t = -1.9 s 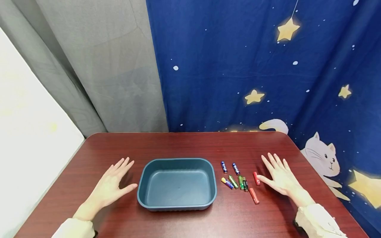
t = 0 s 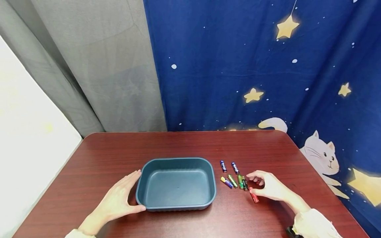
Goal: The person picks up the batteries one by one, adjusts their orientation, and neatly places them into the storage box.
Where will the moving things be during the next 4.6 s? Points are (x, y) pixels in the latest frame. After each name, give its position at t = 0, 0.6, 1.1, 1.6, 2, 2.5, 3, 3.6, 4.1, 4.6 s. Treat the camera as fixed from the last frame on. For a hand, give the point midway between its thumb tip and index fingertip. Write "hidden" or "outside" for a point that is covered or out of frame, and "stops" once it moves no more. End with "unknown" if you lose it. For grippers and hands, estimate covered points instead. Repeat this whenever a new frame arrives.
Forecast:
red battery: (254, 196) (253, 194) (253, 195) (253, 195) (250, 187) (240, 173) (227, 163) (207, 160) (190, 167) (174, 171)
right hand: (246, 185) (250, 195) (250, 197) (250, 197) (246, 189) (236, 176) (223, 166) (203, 163) (186, 170) (169, 174)

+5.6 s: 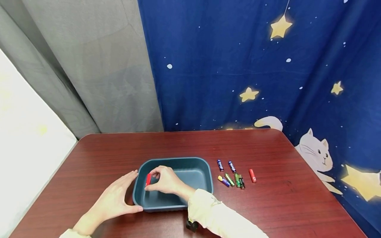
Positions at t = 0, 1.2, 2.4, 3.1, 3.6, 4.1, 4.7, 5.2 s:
right hand: (144, 182) (142, 188) (147, 181) (189, 163) (225, 165) (249, 171) (249, 177) (248, 178)

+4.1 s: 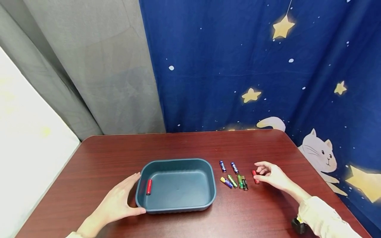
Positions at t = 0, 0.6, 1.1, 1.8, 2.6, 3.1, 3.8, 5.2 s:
red battery: (255, 177) (255, 177) (255, 176) (245, 167) (213, 158) (191, 161) (171, 171) (155, 185)
right hand: (252, 172) (252, 178) (251, 179) (241, 169) (209, 161) (187, 163) (167, 174) (150, 188)

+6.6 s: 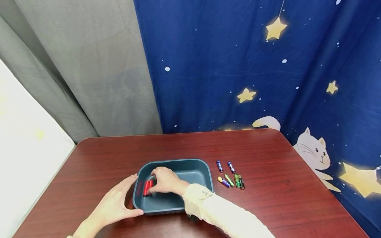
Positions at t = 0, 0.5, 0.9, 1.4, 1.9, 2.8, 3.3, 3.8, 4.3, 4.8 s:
black battery: (241, 182) (241, 182) (241, 182) (241, 182) (241, 182) (241, 182) (241, 182) (241, 182) (235, 171) (214, 164)
right hand: (146, 184) (150, 182) (158, 179) (182, 172) (205, 167) (237, 180) (237, 184) (239, 183) (232, 172) (212, 165)

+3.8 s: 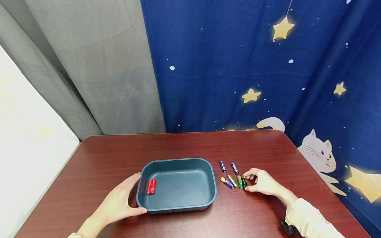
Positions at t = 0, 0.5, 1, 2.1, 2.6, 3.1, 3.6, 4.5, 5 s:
black battery: (245, 182) (239, 171) (219, 164) (175, 171) (165, 176) (159, 180) (158, 184) (158, 186) (158, 188)
right hand: (242, 184) (235, 172) (216, 165) (171, 172) (162, 178) (155, 183) (153, 186) (153, 189) (159, 182)

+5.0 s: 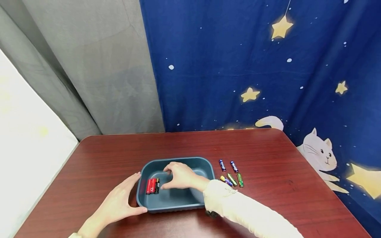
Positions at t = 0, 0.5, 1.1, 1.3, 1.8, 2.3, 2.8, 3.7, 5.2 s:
green battery: (240, 180) (240, 180) (240, 180) (240, 180) (240, 180) (241, 180) (241, 174) (196, 158) (161, 181)
right hand: (159, 181) (183, 170) (219, 160) (229, 163) (237, 179) (238, 182) (238, 176) (192, 160) (158, 184)

